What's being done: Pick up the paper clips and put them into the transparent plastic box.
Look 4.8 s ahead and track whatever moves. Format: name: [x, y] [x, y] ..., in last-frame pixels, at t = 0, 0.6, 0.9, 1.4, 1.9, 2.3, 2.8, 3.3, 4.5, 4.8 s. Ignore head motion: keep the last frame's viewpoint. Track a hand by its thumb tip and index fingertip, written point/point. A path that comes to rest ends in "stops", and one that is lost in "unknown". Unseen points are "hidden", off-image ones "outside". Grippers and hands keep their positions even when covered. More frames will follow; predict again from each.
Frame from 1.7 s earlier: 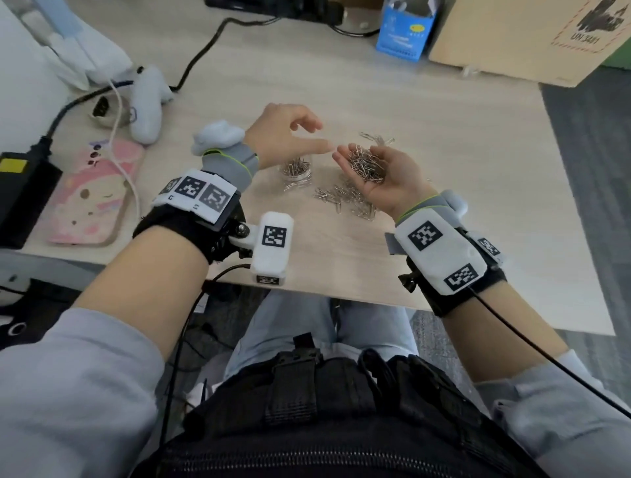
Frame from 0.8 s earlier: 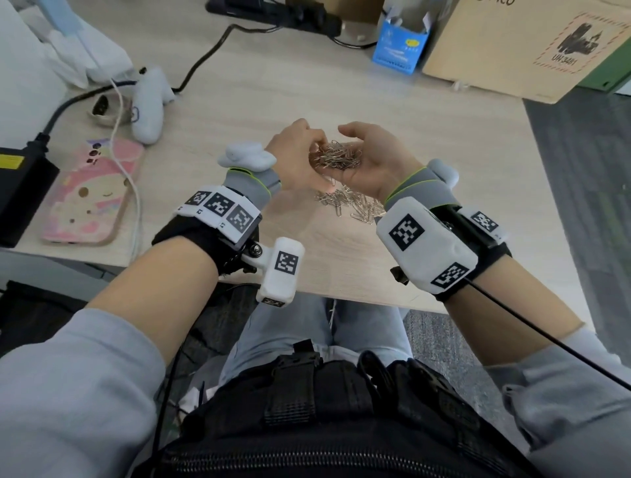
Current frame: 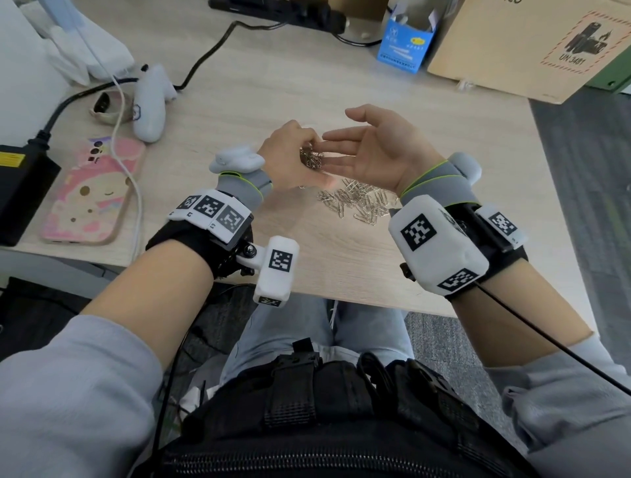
bunch of silver paper clips: [355, 199] [355, 199] [355, 199] [355, 199] [355, 199] [375, 198] [394, 201] [409, 184] [427, 151] [475, 149]
left hand: [342, 181]/[324, 156] [334, 191]/[327, 157] [330, 187]/[324, 158] [326, 185]/[320, 158] [346, 194]/[343, 154] [329, 202]/[327, 185] [359, 214]/[350, 191] [375, 204]/[367, 186] [402, 174]/[399, 162] [437, 180]/[444, 171]
right hand: [341, 115]/[321, 138] [314, 155]/[305, 166] [322, 171]/[305, 170] [321, 163]/[301, 165] [385, 173]/[391, 164] [367, 217]/[399, 187] [383, 198]/[399, 180] [389, 208]/[395, 197] [434, 172]/[422, 169] [432, 163]/[424, 154]

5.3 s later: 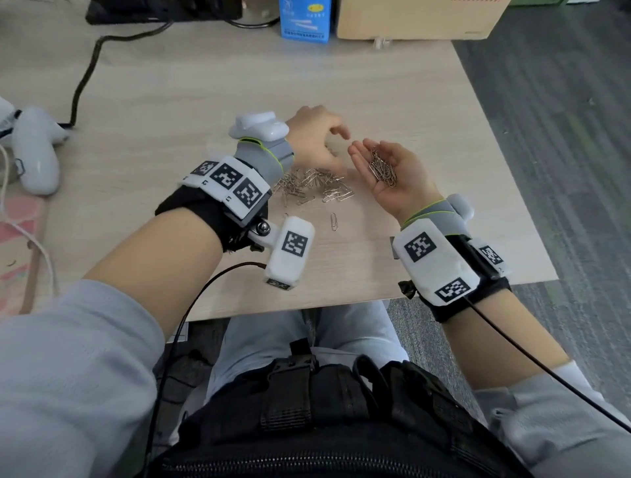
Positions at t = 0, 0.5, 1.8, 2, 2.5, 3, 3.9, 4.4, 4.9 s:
bunch of silver paper clips: [382, 169] [380, 181] [392, 184] [382, 186] [369, 188] [370, 188] [360, 181] [371, 180] [374, 192]
left hand: [350, 175]/[346, 142] [332, 178]/[330, 169] [371, 195]/[357, 184] [333, 190]/[333, 185] [301, 234]/[306, 159] [305, 199]/[303, 181] [368, 171]/[373, 162] [332, 177]/[312, 159] [343, 205]/[327, 172]
right hand: [377, 144]/[364, 145] [377, 158]/[364, 157] [391, 162]/[378, 157] [380, 164]/[368, 160] [367, 165]/[353, 162] [367, 165]/[354, 162] [353, 155]/[343, 146] [373, 158]/[355, 155] [380, 171]/[355, 168]

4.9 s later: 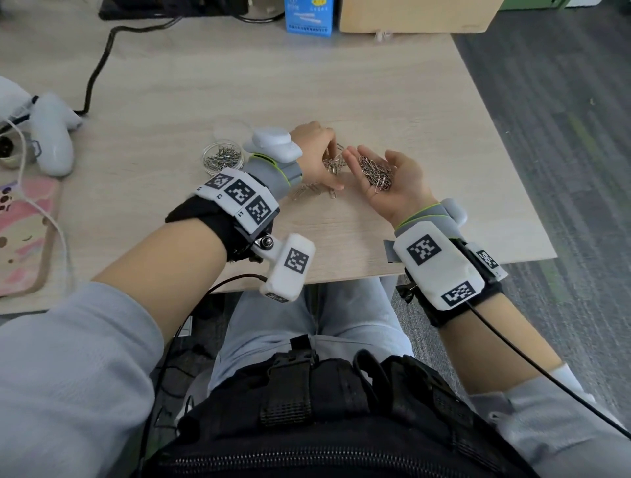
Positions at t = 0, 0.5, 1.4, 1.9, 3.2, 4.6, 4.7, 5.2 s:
bunch of silver paper clips: [376, 172] [371, 171] [315, 151] [261, 152] [223, 159] hidden hidden hidden
bunch of silver paper clips: hidden hidden [291, 182] [291, 182] [291, 182] [316, 180] stops
left hand: [346, 187]/[330, 156] [320, 169]/[325, 161] [275, 105]/[283, 104] [202, 110]/[235, 135] [219, 146]/[220, 141] [307, 176]/[298, 156] [314, 181]/[302, 166] [312, 194]/[299, 174]
right hand: [381, 152]/[357, 148] [376, 151]/[352, 148] [308, 134]/[289, 131] [246, 131]/[227, 141] [250, 116]/[228, 135] [331, 167]/[315, 160] [334, 165]/[320, 153] [338, 182]/[329, 170]

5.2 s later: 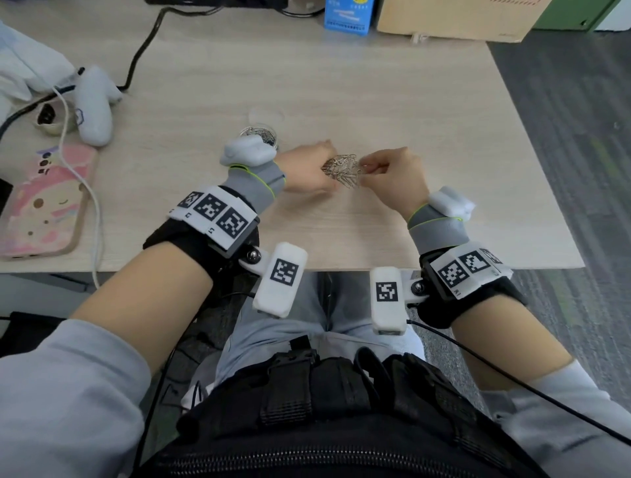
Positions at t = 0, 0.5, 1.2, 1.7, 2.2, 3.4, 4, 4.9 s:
bunch of silver paper clips: [343, 169] [342, 168] [350, 164] [362, 137] [404, 160] [388, 167] [411, 166] [393, 167]
left hand: [341, 184]/[328, 165] [331, 183]/[334, 158] [358, 176]/[353, 157] [363, 153]/[362, 142] [373, 130]/[378, 119] [394, 157]/[398, 149] [391, 188]/[378, 176] [350, 169]/[348, 164]
right hand: [366, 175]/[358, 164] [352, 182]/[355, 171] [376, 163]/[363, 153] [392, 148]/[380, 147] [401, 139]/[386, 135] [388, 141]/[371, 135] [412, 152]/[401, 135] [396, 155]/[377, 142]

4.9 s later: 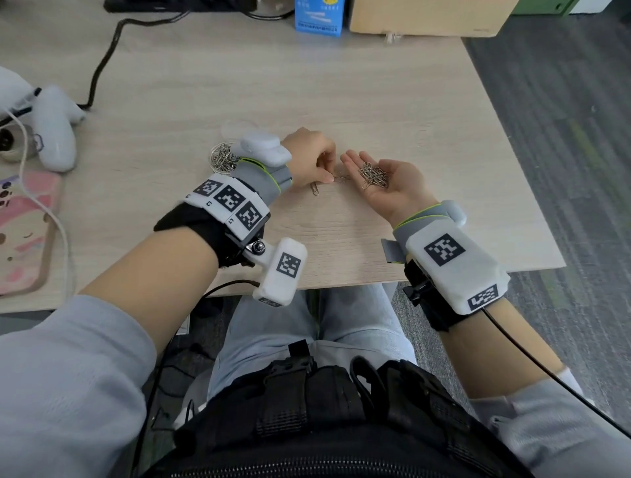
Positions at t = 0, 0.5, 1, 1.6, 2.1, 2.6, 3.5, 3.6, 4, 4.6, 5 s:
bunch of silver paper clips: [374, 174] [365, 165] [333, 152] [273, 153] [254, 152] [229, 158] hidden hidden hidden hidden hidden
single silver paper clip: hidden hidden hidden hidden hidden [204, 209] [204, 209] [204, 209] [204, 209] [217, 170] hidden
left hand: [329, 179]/[327, 173] [347, 158]/[345, 157] [334, 167]/[333, 144] [228, 92]/[244, 115] [201, 101]/[242, 137] [196, 107]/[238, 136] [232, 149]/[229, 145] [225, 141]/[224, 140] [211, 187]/[199, 185] [216, 171]/[215, 171] [275, 153]/[274, 141]
right hand: [375, 163]/[355, 150] [363, 152]/[346, 142] [318, 139]/[305, 126] [260, 140]/[233, 140] [251, 126]/[228, 141] [252, 105]/[231, 135] [241, 152]/[229, 158] [240, 152]/[227, 152] [256, 160]/[241, 158] [289, 173]/[275, 175] [330, 164]/[319, 156]

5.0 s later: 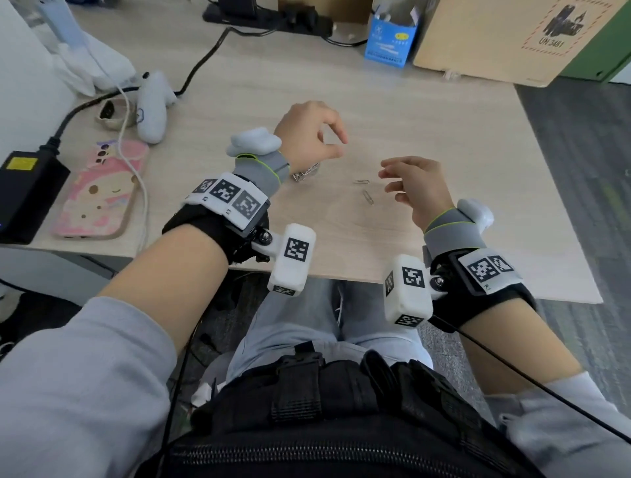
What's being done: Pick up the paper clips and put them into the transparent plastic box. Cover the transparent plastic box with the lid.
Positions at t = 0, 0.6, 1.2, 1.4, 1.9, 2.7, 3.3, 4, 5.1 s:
single silver paper clip: [361, 181] [393, 183] hidden hidden hidden hidden hidden hidden hidden
round transparent plastic lid: [308, 130] [308, 130] [308, 130] [308, 130] [308, 130] [308, 130] [311, 135] [308, 151] [303, 146]
left hand: [346, 153]/[345, 143] [370, 192]/[368, 185] [355, 187]/[354, 185] [357, 185]/[356, 184] [328, 142]/[325, 137] [282, 120]/[292, 131] [274, 131]/[288, 136] [320, 182]/[311, 155] [315, 180]/[309, 149]
right hand: [390, 171]/[381, 164] [396, 187]/[400, 181] [389, 180]/[392, 183] [378, 188]/[377, 183] [369, 183]/[368, 185] [325, 127]/[326, 130] [329, 122]/[330, 122] [309, 149]/[301, 139] [291, 158]/[294, 137]

